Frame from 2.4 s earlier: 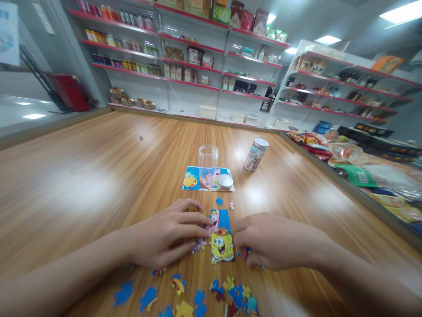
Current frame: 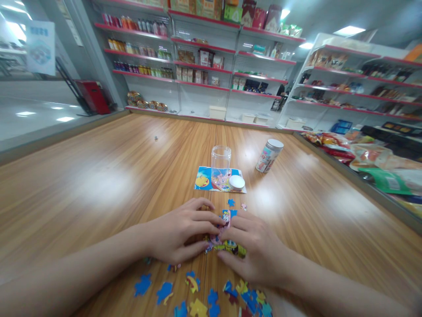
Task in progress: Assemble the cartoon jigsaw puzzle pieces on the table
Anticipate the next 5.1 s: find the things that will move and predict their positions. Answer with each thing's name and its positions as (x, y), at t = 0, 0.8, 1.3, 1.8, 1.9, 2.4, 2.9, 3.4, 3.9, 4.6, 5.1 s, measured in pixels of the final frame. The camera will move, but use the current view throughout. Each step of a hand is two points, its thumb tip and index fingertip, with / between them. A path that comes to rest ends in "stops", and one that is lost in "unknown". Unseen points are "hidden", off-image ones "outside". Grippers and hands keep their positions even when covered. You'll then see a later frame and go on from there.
left hand: (207, 245)/(225, 237) (207, 244)/(224, 239) (204, 232)/(222, 226) (168, 194)/(171, 197) (169, 194)/(172, 197) (174, 192)/(179, 195) (180, 206)/(195, 211) (176, 206)/(192, 213) (177, 200)/(187, 210) (177, 202)/(188, 210) (177, 201)/(184, 211)
right hand: (223, 254)/(220, 244) (239, 251)/(223, 248) (252, 223)/(245, 233) (264, 208)/(260, 214) (262, 205)/(258, 207) (265, 193)/(255, 185) (260, 206)/(246, 204) (258, 200)/(249, 203) (259, 203)/(249, 207) (264, 205)/(260, 213) (265, 214)/(265, 221)

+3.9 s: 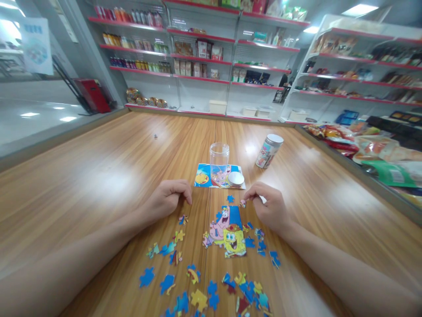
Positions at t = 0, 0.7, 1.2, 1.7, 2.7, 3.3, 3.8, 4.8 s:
left hand: (178, 197)/(188, 206) (177, 199)/(188, 206) (177, 199)/(184, 208) (178, 200)/(185, 212) (179, 208)/(192, 218) (179, 204)/(191, 214) (178, 206)/(193, 214) (188, 187)/(198, 190)
right hand: (258, 199)/(248, 203) (263, 201)/(259, 208) (263, 209)/(263, 217) (261, 210)/(261, 220) (249, 210)/(245, 220) stops

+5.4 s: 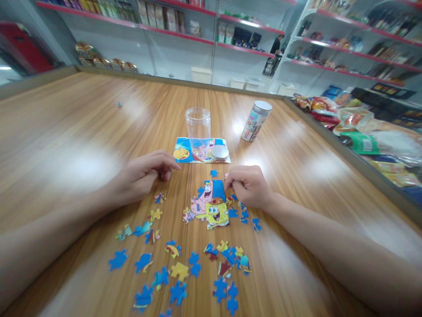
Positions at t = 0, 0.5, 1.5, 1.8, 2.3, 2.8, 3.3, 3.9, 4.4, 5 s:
light blue patterned puzzle piece: (243, 208) (243, 208) (243, 208) (243, 208) (243, 208) (246, 200) (229, 195) (205, 223) stops
left hand: (159, 170)/(178, 172) (159, 171)/(177, 176) (160, 175)/(176, 182) (163, 175)/(177, 182) (163, 177)/(177, 183) (162, 178)/(178, 183) (167, 182)/(184, 187) (183, 213)/(204, 212) stops
right hand: (236, 181)/(228, 192) (238, 173)/(229, 176) (236, 173)/(229, 173) (233, 181)/(234, 181) (246, 194)/(252, 192) (246, 195)/(263, 196) (227, 195)/(227, 197) (215, 222)/(206, 216) (212, 228)/(205, 221) (216, 222)/(211, 223)

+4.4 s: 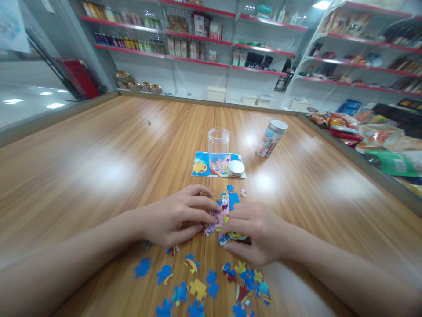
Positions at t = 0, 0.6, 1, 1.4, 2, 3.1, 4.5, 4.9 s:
left hand: (200, 227)/(220, 227) (200, 227)/(220, 227) (200, 223)/(217, 225) (195, 210)/(217, 199) (157, 153)/(191, 151) (172, 159)/(189, 159) (199, 196)/(208, 198) (180, 174)/(184, 165)
right hand: (229, 246)/(222, 238) (234, 240)/(228, 240) (245, 223)/(231, 215) (277, 176)/(234, 165) (292, 168)/(242, 158) (258, 189)/(257, 170) (243, 192)/(240, 190) (244, 191)/(242, 192)

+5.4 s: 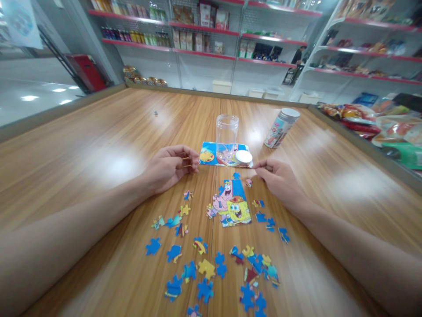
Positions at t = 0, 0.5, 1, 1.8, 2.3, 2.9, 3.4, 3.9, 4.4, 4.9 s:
teal and blue puzzle piece: (272, 271) (272, 271) (272, 271) (272, 271) (272, 271) (272, 271) (272, 271) (272, 271) (272, 271) (264, 259)
left hand: (186, 169)/(194, 159) (185, 163)/(185, 155) (182, 158)/(169, 158) (170, 146)/(152, 159) (169, 162)/(154, 162) (176, 175)/(160, 176) (198, 193)/(199, 198) (213, 204)/(224, 203) stops
right hand: (256, 171)/(253, 170) (269, 161)/(271, 157) (282, 156)/(294, 158) (309, 154)/(316, 158) (262, 276)/(253, 260) (246, 266)/(241, 249) (255, 264)/(251, 248) (248, 228)/(242, 218) (250, 256)/(249, 234) (263, 270)/(266, 252)

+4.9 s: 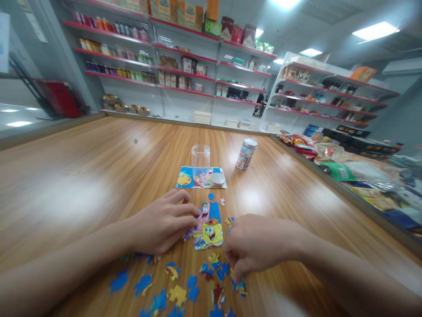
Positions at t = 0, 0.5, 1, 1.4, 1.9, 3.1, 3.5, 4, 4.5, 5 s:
teal and blue puzzle piece: (235, 275) (239, 265) stops
left hand: (188, 228)/(199, 227) (187, 229)/(201, 227) (155, 189)/(153, 194) (155, 189)/(145, 196) (160, 196)/(148, 203) unknown
right hand: (235, 287)/(239, 269) (235, 265)/(241, 250) (231, 203)/(216, 202) (228, 211)/(220, 217) (222, 212)/(216, 218) (227, 202)/(221, 205) (227, 200)/(222, 195) (224, 205)/(215, 200) (229, 200)/(227, 200) (233, 208)/(240, 211)

